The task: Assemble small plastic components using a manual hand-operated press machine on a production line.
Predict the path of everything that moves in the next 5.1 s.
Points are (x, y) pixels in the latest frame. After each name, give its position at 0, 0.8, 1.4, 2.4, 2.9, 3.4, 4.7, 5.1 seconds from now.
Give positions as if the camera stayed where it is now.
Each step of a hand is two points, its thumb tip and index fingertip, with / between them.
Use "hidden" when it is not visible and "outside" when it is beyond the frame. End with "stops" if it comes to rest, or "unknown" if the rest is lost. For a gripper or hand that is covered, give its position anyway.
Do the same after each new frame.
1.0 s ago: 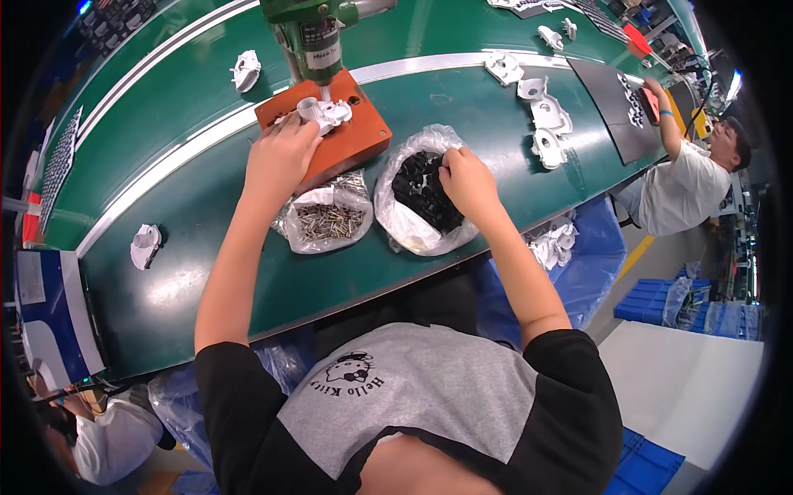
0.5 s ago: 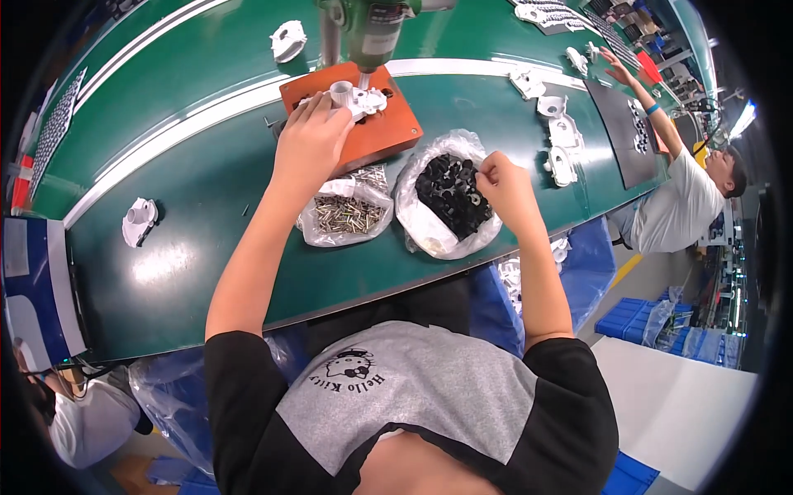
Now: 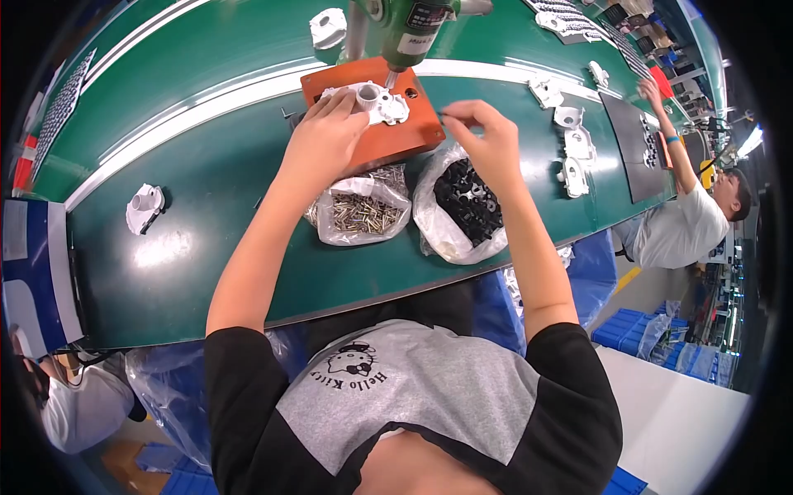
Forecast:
small black plastic part: (441, 118) (386, 98) stops
small metal pin: hidden hidden hidden (411, 132) (392, 92) (387, 94) hidden hidden
right hand: (447, 120)/(446, 110) (399, 104)/(397, 94) (363, 213)/(362, 205) (420, 134)/(409, 127) (398, 89)/(401, 64) (392, 101)/(397, 65) unknown

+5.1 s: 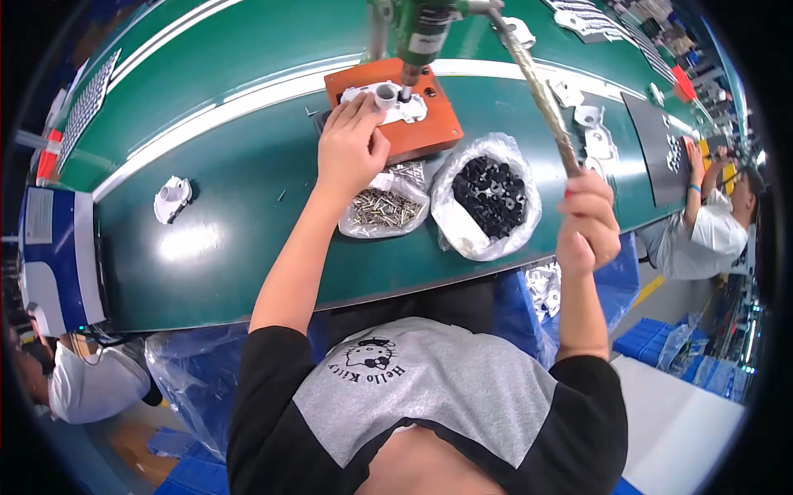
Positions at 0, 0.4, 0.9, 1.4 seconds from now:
white plastic housing with round socket: (389, 101) (381, 98) (244, 57) (232, 58)
long metal press lever: (539, 93) (510, 28) outside outside
white plastic housing shell: (595, 170) (593, 162) (592, 155) (593, 188)
left hand: (374, 128)/(379, 115) (378, 111)/(374, 75) (259, 67)/(241, 58) (179, 192)/(170, 178)

